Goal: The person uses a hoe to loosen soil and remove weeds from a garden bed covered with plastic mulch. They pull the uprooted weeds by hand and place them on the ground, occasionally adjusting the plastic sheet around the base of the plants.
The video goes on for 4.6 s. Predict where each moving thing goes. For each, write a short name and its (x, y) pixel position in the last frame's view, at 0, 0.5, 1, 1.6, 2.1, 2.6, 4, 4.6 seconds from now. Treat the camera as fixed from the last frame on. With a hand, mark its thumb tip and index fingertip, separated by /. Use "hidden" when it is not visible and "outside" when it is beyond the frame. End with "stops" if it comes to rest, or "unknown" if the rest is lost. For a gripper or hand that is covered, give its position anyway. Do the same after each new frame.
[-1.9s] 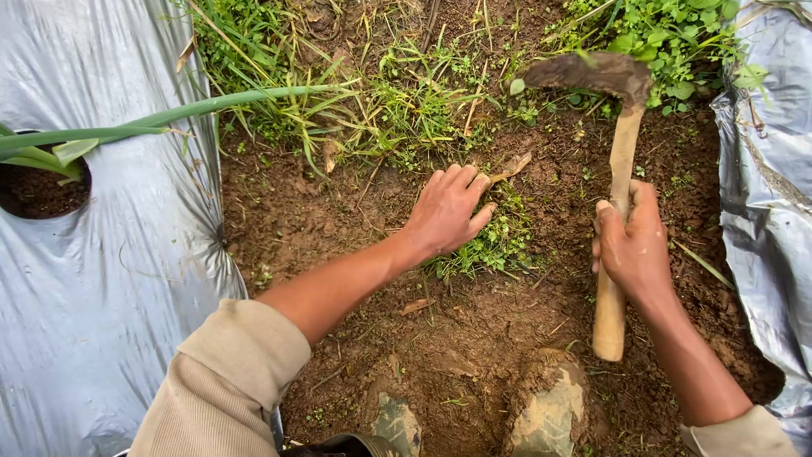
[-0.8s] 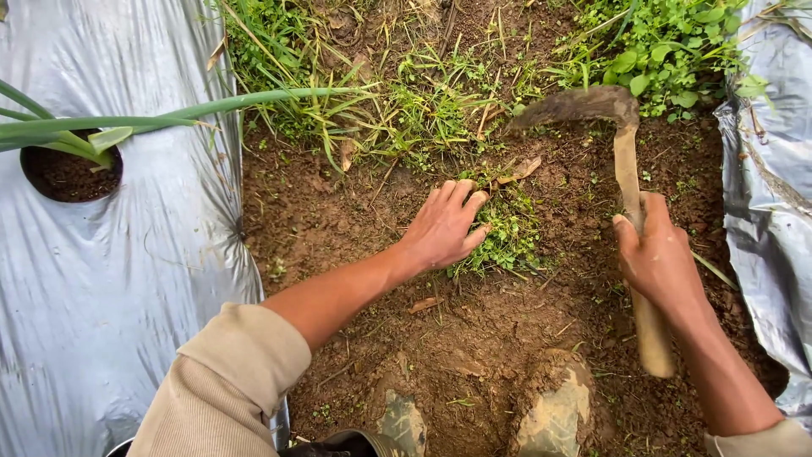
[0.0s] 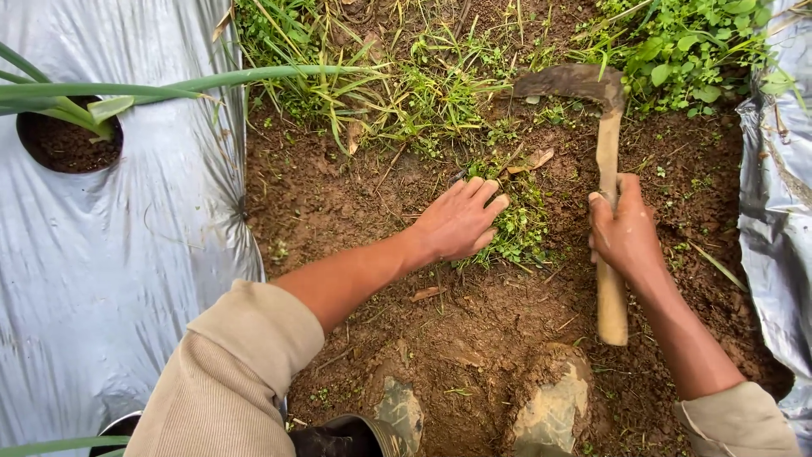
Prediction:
hand hoe with curved blade and wooden handle: (608, 169) (600, 191) (594, 204) (612, 242) (624, 222) (615, 253) (635, 248) (631, 235)
left hand: (492, 233)/(503, 203) (495, 236)/(504, 203) (495, 234)/(503, 203) (521, 225)/(511, 176) (519, 221)/(504, 180) (521, 222)/(513, 177) (525, 232)/(520, 184) (522, 230)/(512, 192)
right hand: (600, 199)/(602, 191) (591, 211)/(595, 210) (590, 224)/(597, 208) (607, 263)/(611, 245) (616, 242)/(617, 236) (607, 270)/(613, 264) (624, 266)/(627, 254) (620, 252)/(632, 238)

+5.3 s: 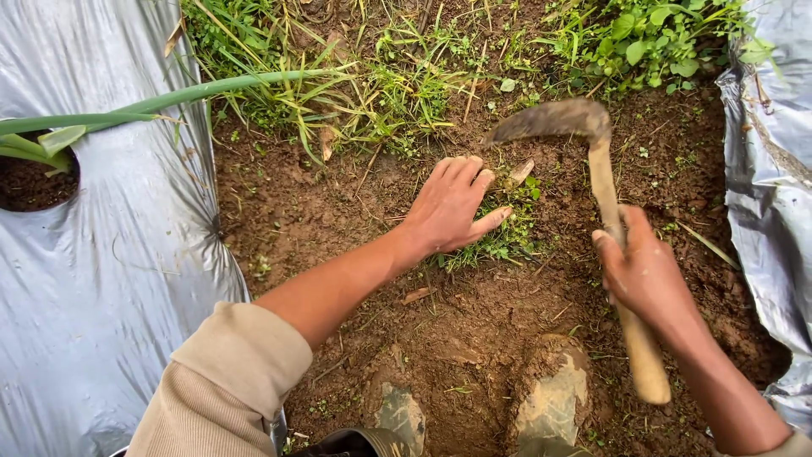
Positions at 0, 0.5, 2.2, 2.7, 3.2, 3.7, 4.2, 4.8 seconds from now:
hand hoe with curved blade and wooden handle: (609, 213) (608, 265) (681, 195) (681, 195) (681, 195) (690, 195) (694, 178) (575, 100)
left hand: (509, 213)/(488, 181) (499, 215)/(504, 194) (471, 179)/(455, 158) (493, 161)/(474, 140) (509, 174)/(502, 128) (503, 162)/(501, 124) (433, 121)/(398, 91) (426, 91)/(390, 111)
right hand: (600, 236)/(603, 231) (602, 288)/(604, 257) unknown

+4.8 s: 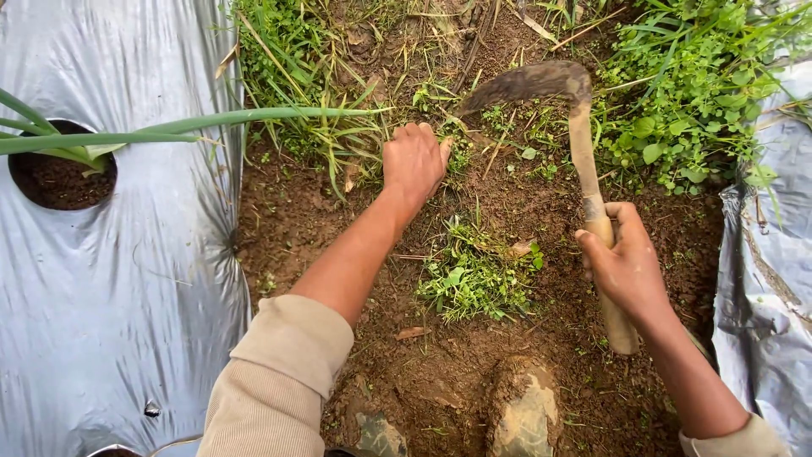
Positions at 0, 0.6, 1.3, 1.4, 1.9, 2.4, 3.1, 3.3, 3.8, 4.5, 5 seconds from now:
hand hoe with curved blade and wooden handle: (589, 180) (549, 198) (555, 212) (553, 212) (557, 205) (556, 206) (560, 209) (558, 210) (573, 195) (565, 166) (576, 162)
left hand: (452, 142)/(414, 153) (435, 147)/(421, 150) (428, 148)/(413, 148) (433, 148)/(413, 148) (443, 155)/(414, 151) (418, 152)/(413, 154) (416, 153)/(409, 160) (416, 153)/(409, 157) (426, 161)/(411, 162) (424, 156)/(421, 160) (428, 164)/(423, 166)
right hand: (582, 233)/(592, 223) (547, 232)/(551, 213) (561, 238)/(560, 215) (559, 237)/(558, 217) (557, 231)/(560, 207) (552, 230)/(554, 211) (562, 230)/(563, 208) (561, 232)/(562, 206) (565, 222)/(567, 212) (546, 206)/(548, 191) (545, 209)/(547, 194)

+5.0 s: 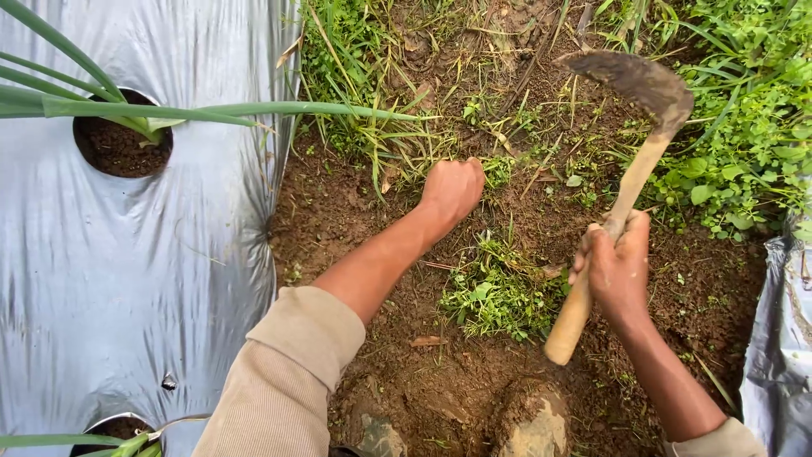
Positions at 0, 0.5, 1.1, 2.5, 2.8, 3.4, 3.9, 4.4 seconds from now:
hand hoe with curved blade and wooden handle: (628, 190) (585, 241) (608, 238) (647, 269) (653, 266) (666, 252) (662, 247) (652, 214)
tuft of grassy weeds: (486, 171) (483, 176) (476, 178) (511, 272) (495, 280) stops
small handful of weeds: hidden hidden hidden hidden hidden (506, 174) (493, 143) (492, 148)
left hand: (472, 173)/(464, 175) (472, 174)/(463, 171) (465, 171)/(447, 188) (502, 273)/(502, 266) (511, 301)/(500, 271) (557, 260)/(556, 234) (500, 165)/(511, 148) (496, 161)/(492, 167)
right hand: (592, 233)/(596, 218) (584, 260)/(589, 258) (598, 265)/(601, 260) (629, 291)/(632, 284) (634, 292)/(637, 283) (645, 281)/(646, 268) (643, 275)/(645, 265) (625, 251)/(630, 231)

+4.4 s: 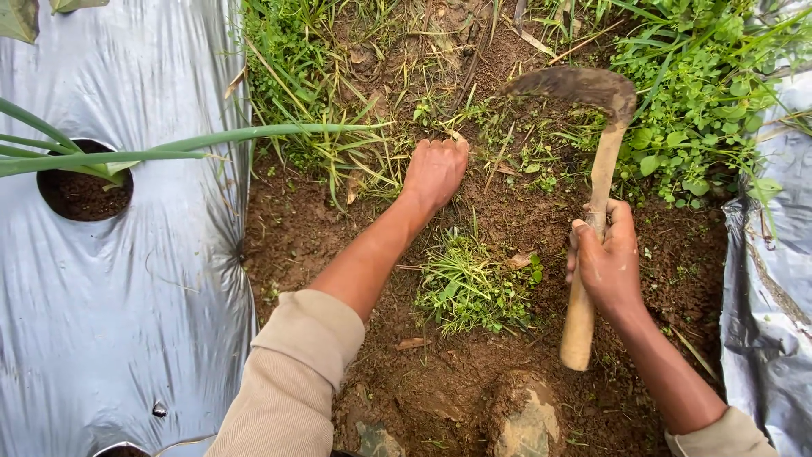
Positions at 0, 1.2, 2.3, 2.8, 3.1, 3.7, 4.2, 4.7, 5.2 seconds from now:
hand hoe with curved blade and wooden handle: (600, 190) (614, 207) (575, 245) (569, 242) (561, 259) (596, 238) (610, 237) (625, 244) (626, 251)
small handful of weeds: (444, 146) (450, 162) (441, 190) (447, 192) (451, 196) (453, 206) (454, 217) (476, 282) (476, 284)
left hand: (452, 158)/(451, 163) (458, 183)/(448, 182) (443, 190)/(436, 200) (453, 206)/(435, 204) (450, 205)/(442, 208) (448, 205)/(445, 202) (443, 212)/(448, 219) (476, 270)/(469, 278) (483, 274)/(473, 271)
right hand: (580, 230)/(583, 210) (589, 247)/(594, 226) (569, 274)/(570, 261) (567, 273)/(567, 256) (563, 279)/(565, 265) (584, 270)/(589, 267) (596, 273)/(602, 267) (608, 283)/(616, 273) (610, 287)/(615, 275)

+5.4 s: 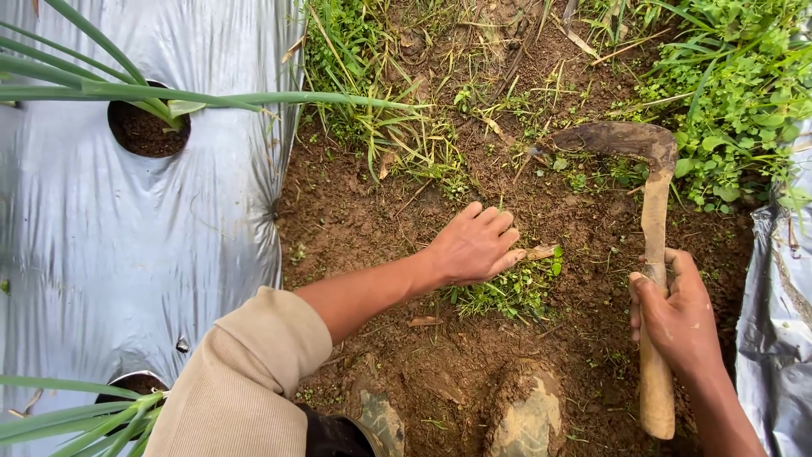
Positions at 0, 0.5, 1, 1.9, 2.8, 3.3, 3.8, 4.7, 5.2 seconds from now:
hand hoe with curved blade and wooden handle: (655, 241) (641, 234) (602, 181) (562, 210) (551, 254) (589, 272) (595, 252) (609, 233) (630, 207)
clump of thin grass weeds: (439, 169) (444, 165) (449, 175) (454, 180) (454, 195) (475, 236) (475, 251) hidden hidden
left hand: (521, 258)/(499, 245) (472, 188)/(437, 172) (446, 187)/(426, 182) (438, 183)/(428, 186) (443, 193)/(437, 190) (461, 232)/(459, 238) (444, 245)/(450, 248) (410, 217)/(388, 217) (398, 231)/(392, 240)
right hand: (635, 277)/(641, 268) (626, 269)/(630, 258) (575, 220)/(585, 212) (555, 241)/(557, 229) (552, 271)/(554, 268) (586, 296)/(588, 279) (588, 278)/(592, 278) (603, 267)/(605, 263) (606, 227)/(618, 220)

